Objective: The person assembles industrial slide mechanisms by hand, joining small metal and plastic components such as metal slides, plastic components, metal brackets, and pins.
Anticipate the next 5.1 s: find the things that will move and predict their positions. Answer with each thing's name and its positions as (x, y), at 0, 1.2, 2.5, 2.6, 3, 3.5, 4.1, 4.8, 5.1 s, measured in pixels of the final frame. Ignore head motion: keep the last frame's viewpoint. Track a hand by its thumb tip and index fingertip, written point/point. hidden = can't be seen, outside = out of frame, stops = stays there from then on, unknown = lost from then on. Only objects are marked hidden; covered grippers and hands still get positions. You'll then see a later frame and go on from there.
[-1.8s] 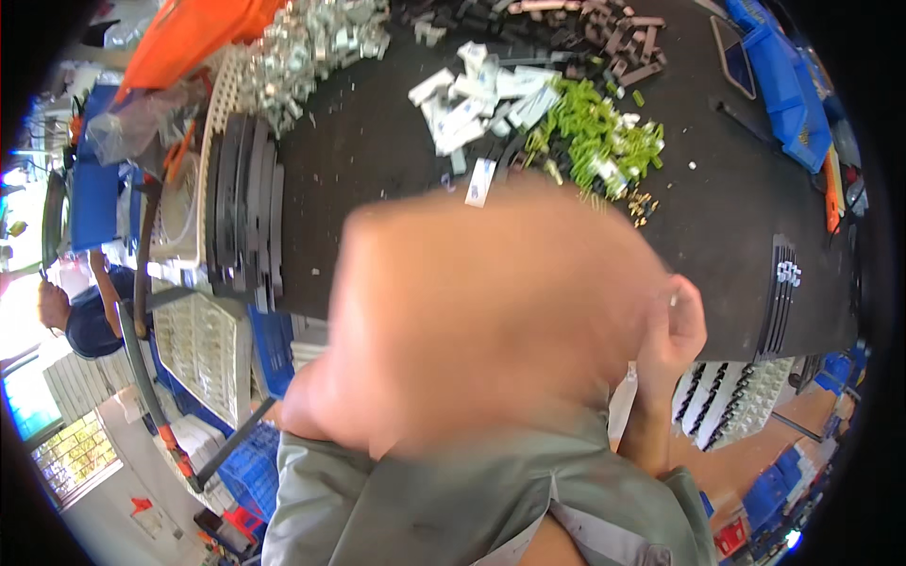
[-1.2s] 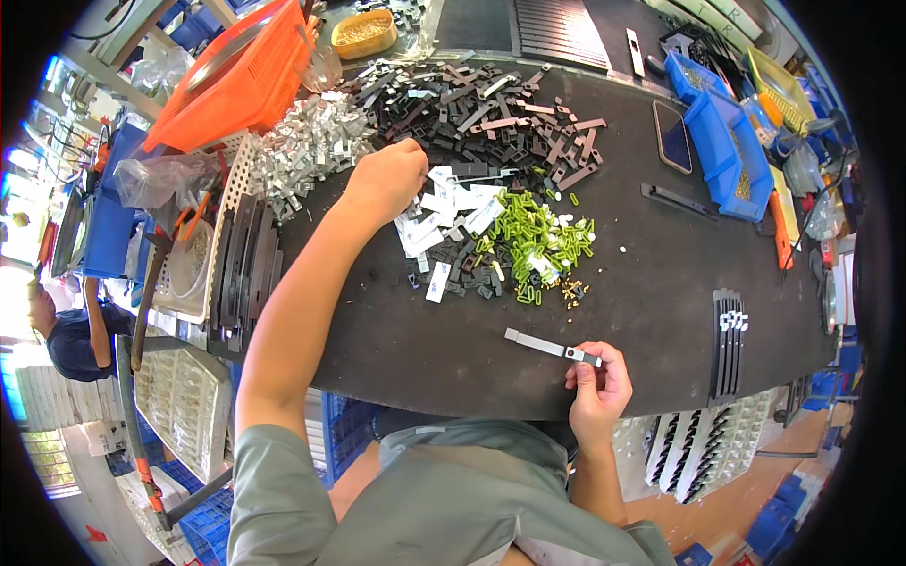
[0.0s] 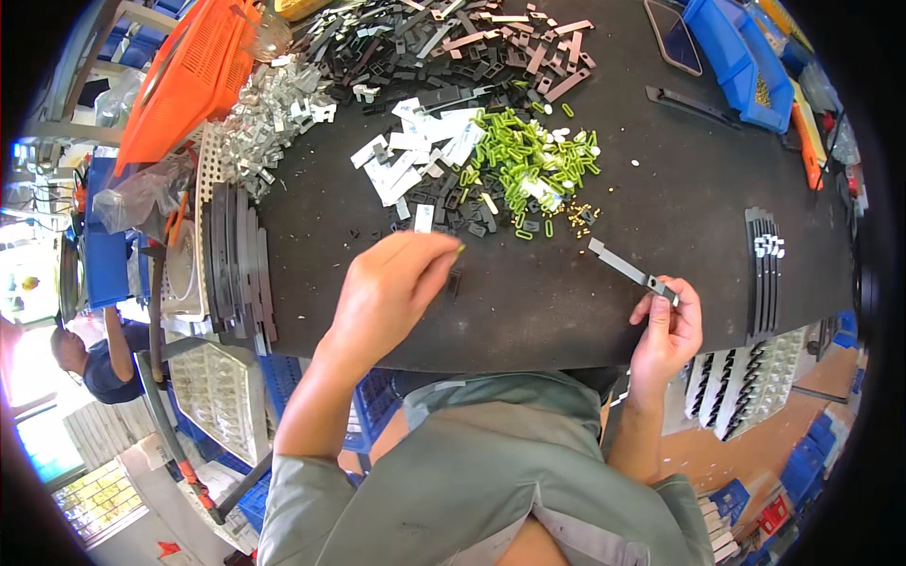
flat metal slide strip with bracket: (633, 272) (550, 290) (536, 307) (528, 306) (599, 283) (590, 288) (629, 267) (645, 253) (653, 252)
black plastic slide end piece: hidden hidden (482, 307) (475, 309) (542, 272) (529, 276) (570, 241) (598, 219) (607, 212)
long dark grey slide housing: hidden hidden hidden hidden hidden (299, 272) (323, 253) (477, 311) (477, 311)
left hand: (447, 261)/(451, 245) (488, 309)/(488, 273) (478, 323)/(481, 303) (476, 321)/(475, 302) (281, 285)/(266, 274) (307, 284)/(307, 287) (315, 256)/(331, 253) (471, 252)/(472, 233) (569, 179)/(571, 162)
right hand: (661, 293)/(666, 279) (583, 297)/(584, 280) (572, 306)/(569, 293) (567, 308)/(566, 293) (634, 292)/(637, 277) (627, 297)/(629, 281) (665, 289)/(670, 270) (671, 277)/(677, 263) (675, 277)/(681, 262)

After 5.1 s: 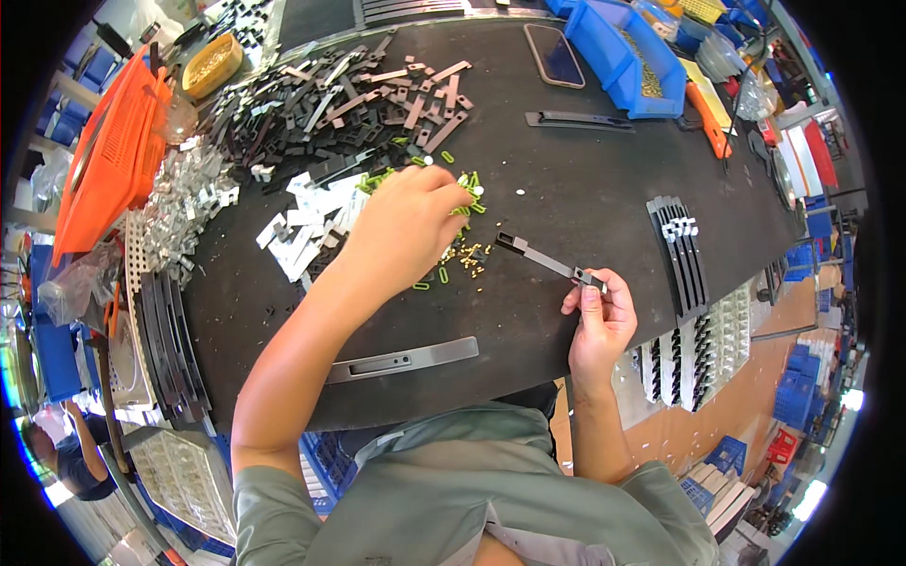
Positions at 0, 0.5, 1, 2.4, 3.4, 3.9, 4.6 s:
flat metal slide strip with bracket: (561, 267) (563, 269) (571, 265) (502, 318) hidden hidden hidden
long dark grey slide housing: (392, 362) (392, 362) (392, 362) (371, 341) (459, 396) (411, 366) (417, 378)
white rectangular adhesive pad: (328, 295) (328, 295) (328, 295) (328, 295) (328, 295) (328, 295) (350, 346)
left hand: (462, 219)/(462, 203) (447, 197)/(451, 190) (412, 281)/(415, 265) (352, 356)/(351, 348) (458, 397)/(446, 390) (352, 323)/(333, 309) (421, 385)/(414, 352)
right hand: (589, 285)/(591, 269) (590, 286)/(593, 273) (599, 283)/(600, 268) (537, 315)/(538, 297) (553, 395)/(553, 371) (513, 352)/(501, 331) (445, 363)/(449, 368)

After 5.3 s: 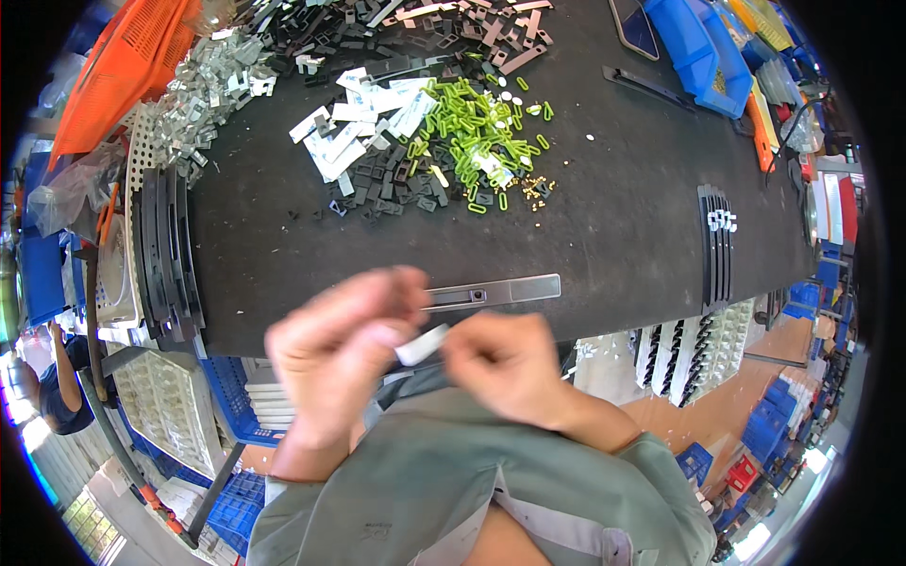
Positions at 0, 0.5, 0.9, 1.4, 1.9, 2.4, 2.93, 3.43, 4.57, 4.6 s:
long dark grey slide housing: (460, 297) (460, 294) (442, 296) (486, 289) (659, 236) (700, 223) hidden hidden hidden hidden
small silver metal bracket: hidden hidden hidden hidden hidden hidden (317, 188) (492, 288) (530, 289) (523, 285)
small black plastic clip: (317, 215) (317, 215) (317, 215) (317, 215) (317, 215) (317, 215) (317, 215) (317, 215) (440, 289) (439, 286)
left hand: (407, 341)/(390, 283) (449, 298)/(417, 270) (527, 330)/(552, 276) (418, 333)/(427, 294) (417, 331)/(425, 300) (247, 201)/(230, 189) (306, 208)/(310, 204) (333, 232)/(314, 212) (433, 301)/(437, 283) (433, 298)/(437, 278)
right hand: (449, 349)/(452, 355) (380, 340)/(369, 298) (385, 355)/(360, 310) (474, 351)/(457, 338) (650, 273)/(658, 262) (701, 248)/(715, 246) (561, 284)/(546, 268) (515, 294)/(499, 272) (535, 297)/(520, 271) (536, 293)/(516, 270)

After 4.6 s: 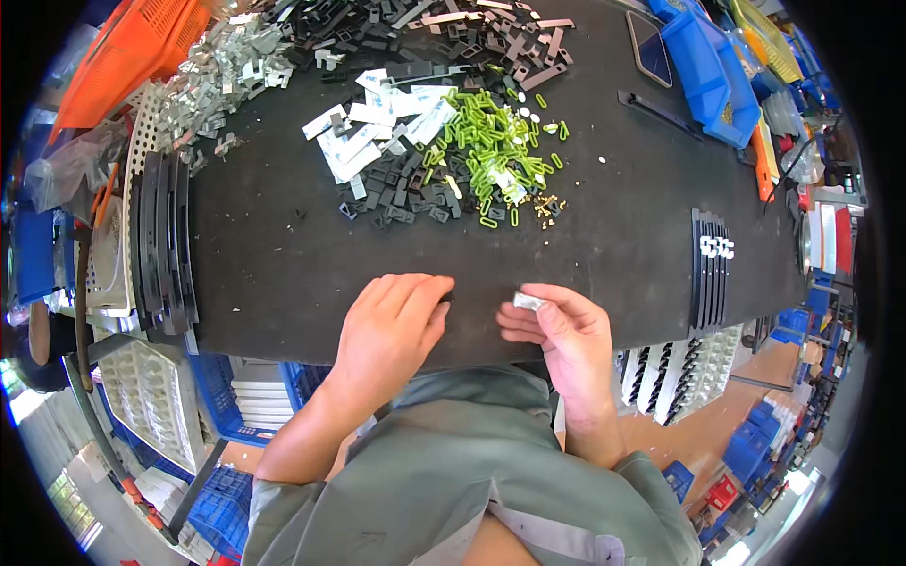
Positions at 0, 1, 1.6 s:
small silver metal bracket: (528, 301) (560, 280) (556, 282)
small black plastic clip: (446, 297) (567, 286) (564, 289)
left hand: (438, 309)/(444, 289) (507, 255)/(501, 244) (519, 213)/(518, 209)
right hand: (541, 310)/(522, 285) (571, 293)/(566, 270) (566, 299)/(564, 277)

